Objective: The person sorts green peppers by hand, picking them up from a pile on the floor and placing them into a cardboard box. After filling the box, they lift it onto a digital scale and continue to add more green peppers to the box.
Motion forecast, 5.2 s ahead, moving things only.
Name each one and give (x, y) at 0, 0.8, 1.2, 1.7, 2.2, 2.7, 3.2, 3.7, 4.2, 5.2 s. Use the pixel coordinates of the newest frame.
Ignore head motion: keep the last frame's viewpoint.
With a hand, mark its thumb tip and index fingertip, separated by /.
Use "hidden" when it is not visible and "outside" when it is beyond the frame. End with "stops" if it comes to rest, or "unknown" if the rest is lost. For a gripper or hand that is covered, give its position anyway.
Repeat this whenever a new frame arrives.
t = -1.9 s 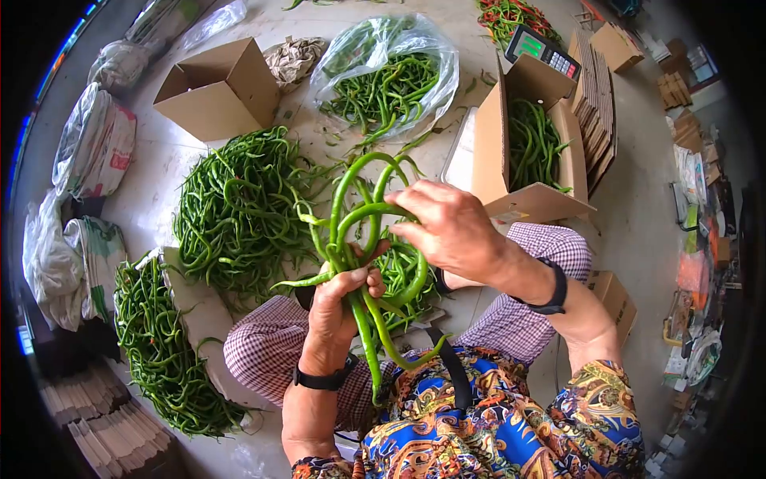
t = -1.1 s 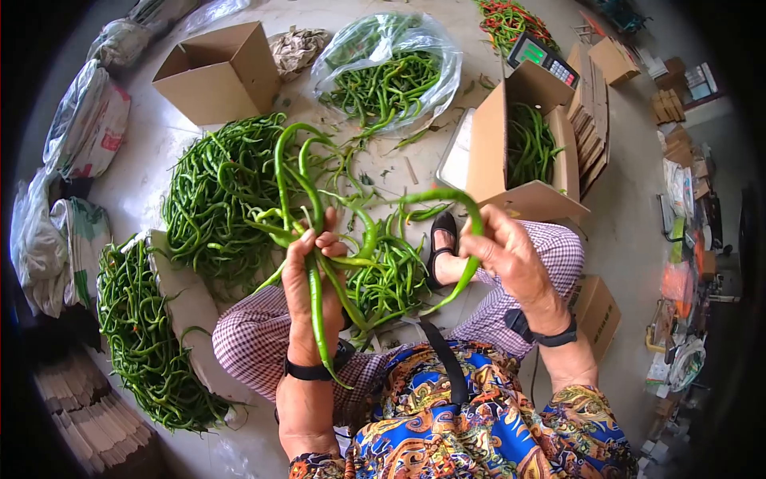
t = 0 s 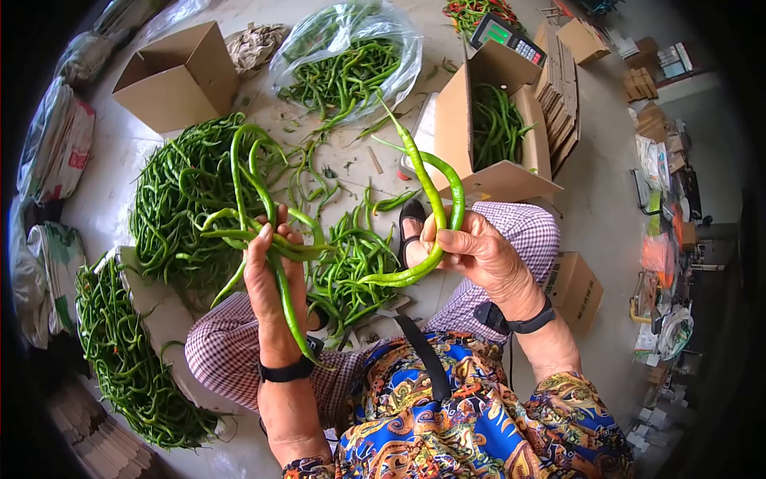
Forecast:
bunch of long green peppers: (263, 228) (284, 217) (293, 222) (303, 225) (295, 236) (265, 230) (286, 226) (319, 231) (329, 240) (323, 242)
pair of curved green peppers: (443, 216) (534, 176) (555, 114) hidden hidden hidden hidden hidden hidden hidden
curled green pepper: hidden hidden hidden hidden (359, 271) (452, 264) (560, 121) hidden hidden hidden
pair of long green peppers: hidden hidden hidden hidden hidden hidden hidden hidden (379, 191) (400, 139)
left hand: (265, 231)/(267, 218) (282, 229)/(284, 213) (287, 241)/(293, 211) (305, 247)/(310, 217) (298, 245)/(297, 218) (271, 240)/(272, 221) (290, 239)/(294, 221) (338, 258)/(329, 237) (361, 259)/(348, 229) (334, 264)/(334, 213)
right hand: (442, 233)/(430, 235) (537, 189)/(523, 191) (548, 133)/(556, 127) (385, 287)/(382, 256) (368, 300)/(359, 263) (462, 255)/(439, 239) (567, 148)/(570, 133) (420, 221)/(410, 206) (373, 194)/(358, 193) (388, 152)/(372, 152)

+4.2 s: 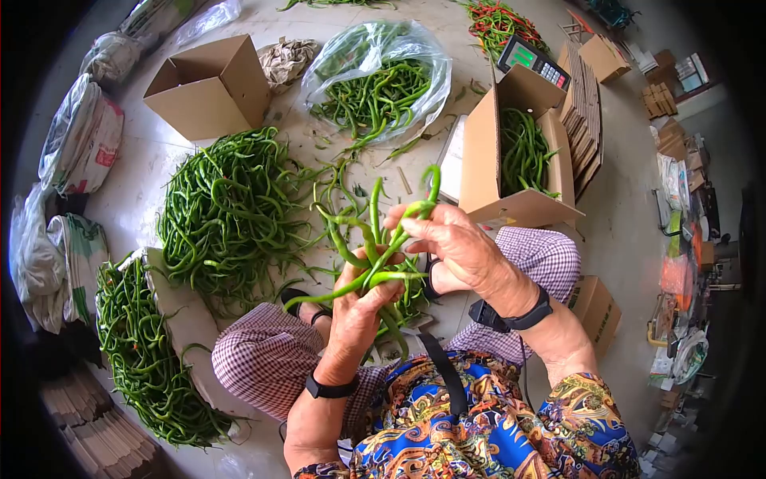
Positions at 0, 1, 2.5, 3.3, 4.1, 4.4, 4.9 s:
bunch of long green peppers: (365, 261) (359, 263) (360, 252) (374, 245) (380, 240) (376, 246) (393, 261)
pair of long green peppers: (413, 216) (434, 167) (546, 189) (562, 173) (536, 193) hidden hidden
left hand: (394, 280)/(382, 251) (370, 284)/(370, 236) (374, 261)/(369, 230) (387, 254)/(381, 228) (393, 251)/(387, 226) (383, 252)/(380, 226) (404, 264)/(412, 244)
right hand: (409, 220)/(394, 217) (423, 181)/(408, 179) (556, 199)/(546, 183) (586, 168)/(577, 161) (554, 177)/(552, 161) (551, 177)/(542, 166) (432, 240)/(422, 235)

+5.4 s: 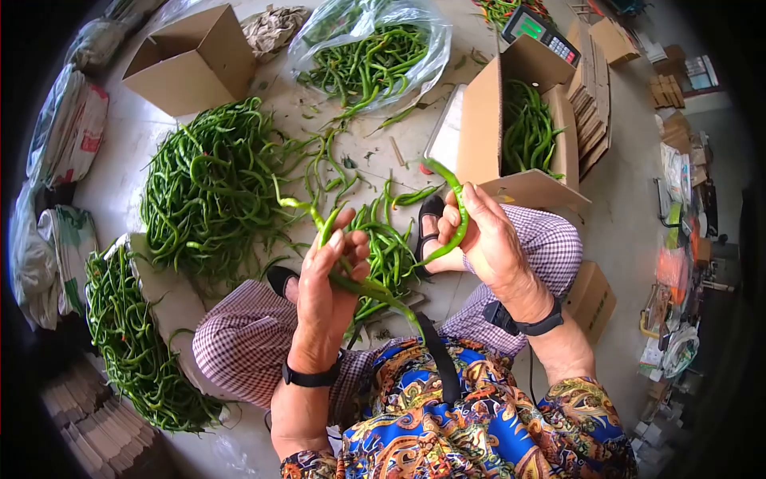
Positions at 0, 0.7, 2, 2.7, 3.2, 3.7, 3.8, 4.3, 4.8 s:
bunch of long green peppers: (341, 257) (379, 252) (448, 218) (452, 202) (444, 231) (439, 215) (461, 190) (576, 78) hidden
left hand: (334, 235)/(350, 214) (334, 232)/(372, 216) (382, 254)/(381, 234) (456, 238)/(452, 217) (437, 247)/(450, 236) (446, 241)/(442, 221) (471, 225)/(464, 202) (582, 90)/(578, 85) (537, 102)/(525, 79)
right hand: (469, 189)/(449, 197) (400, 229)/(389, 234) (457, 194)/(439, 189) (488, 196)/(467, 183) (514, 252)/(508, 249) (484, 294)/(494, 256) (501, 291)/(506, 266) (584, 256)/(595, 241) (615, 235)/(617, 224)

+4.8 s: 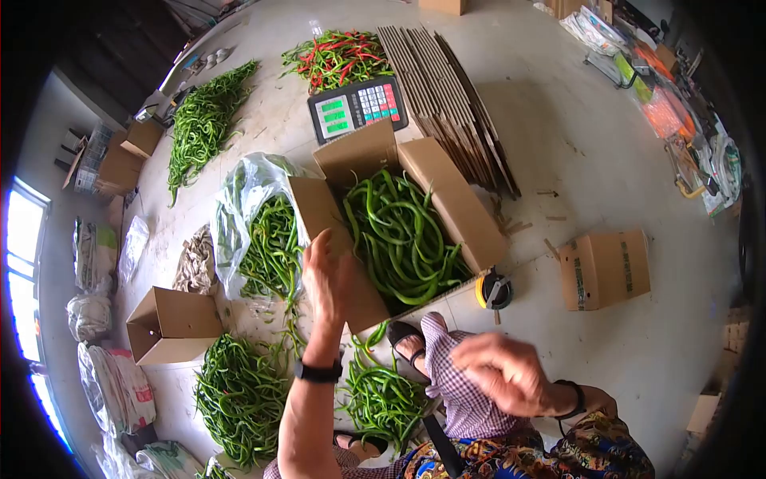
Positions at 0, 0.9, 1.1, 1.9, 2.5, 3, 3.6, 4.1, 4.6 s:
open cardboard box of green peppers: (395, 230) (394, 243) (394, 241) (407, 242) (410, 232) stops
thin light green pepper: hidden hidden hidden hidden hidden hidden (317, 377) (301, 361) hidden
left hand: (348, 250)/(325, 233) (331, 293)/(333, 287) (325, 288)/(328, 282) (282, 309)/(293, 305) (205, 440)/(209, 435) (310, 404)/(304, 398) (314, 399)/(311, 397) (310, 378)/(300, 375) (279, 415)/(274, 413)
right hand: (471, 369)/(462, 361) (497, 262)/(490, 269) (502, 253)/(492, 267) (500, 299)/(498, 300) (423, 367)/(412, 359) (348, 397)/(348, 398) (320, 350)/(324, 348) (317, 348)/(319, 341) (321, 365)/(326, 368)

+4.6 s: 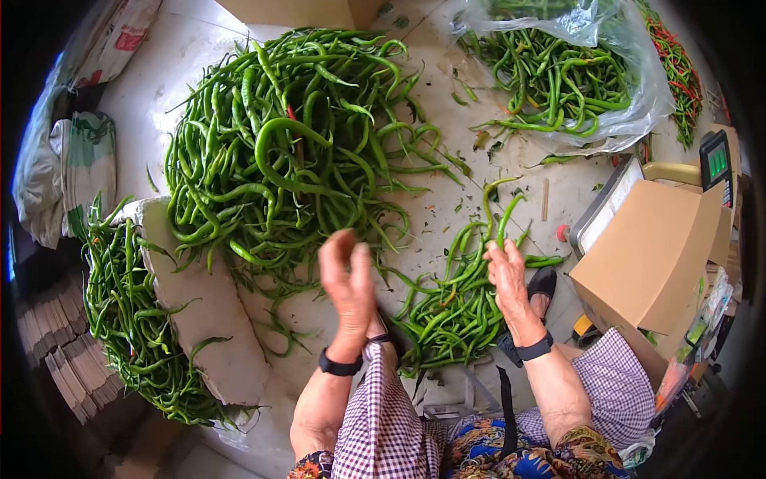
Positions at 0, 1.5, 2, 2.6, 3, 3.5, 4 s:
handful of long green peppers: hidden (383, 203) (426, 213) (441, 280) outside outside outside
left hand: (364, 249)/(351, 235) (381, 217)/(385, 210) (407, 239)/(410, 218) (519, 352)/(487, 238) outside unknown
right hand: (492, 243)/(491, 253) (386, 186)/(386, 198) (456, 234)/(442, 219) (466, 306)/(504, 249) outside outside outside

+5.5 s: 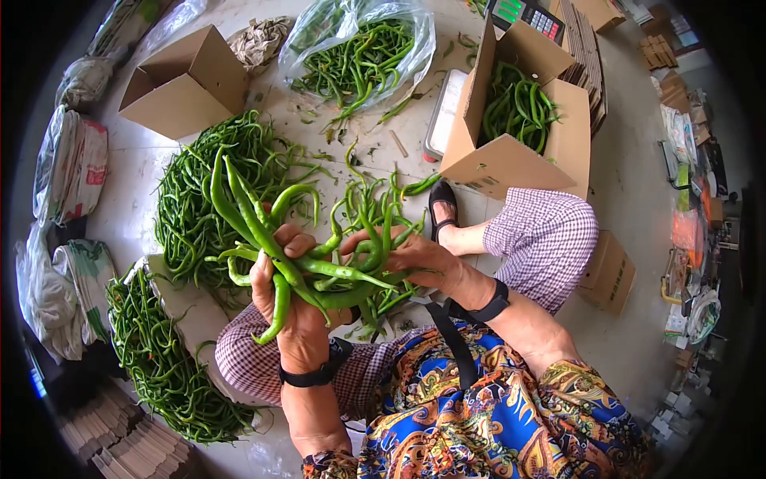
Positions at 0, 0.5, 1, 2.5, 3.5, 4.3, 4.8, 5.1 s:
handful of long green peppers: (287, 257) (266, 256) (263, 252) (250, 267) (293, 237) (309, 225) (309, 232) (321, 237)
bent green pepper: (377, 245) (436, 194) (481, 196) (368, 121) (346, 154) (406, 168) (588, 77) (520, 113)
left hand: (262, 265)/(264, 208) (228, 269)/(230, 227) (227, 259)/(230, 226) (250, 272)/(236, 245) (310, 244)/(282, 217) (311, 234)/(284, 206) (324, 228)/(304, 203) (329, 243)/(322, 209)
right hand: (382, 263)/(345, 247) (440, 200)/(433, 203) (486, 193)/(482, 194) (367, 120)/(370, 121) (343, 170)/(354, 153) (391, 186)/(408, 171) (584, 72)/(583, 75) (527, 134)/(524, 112)

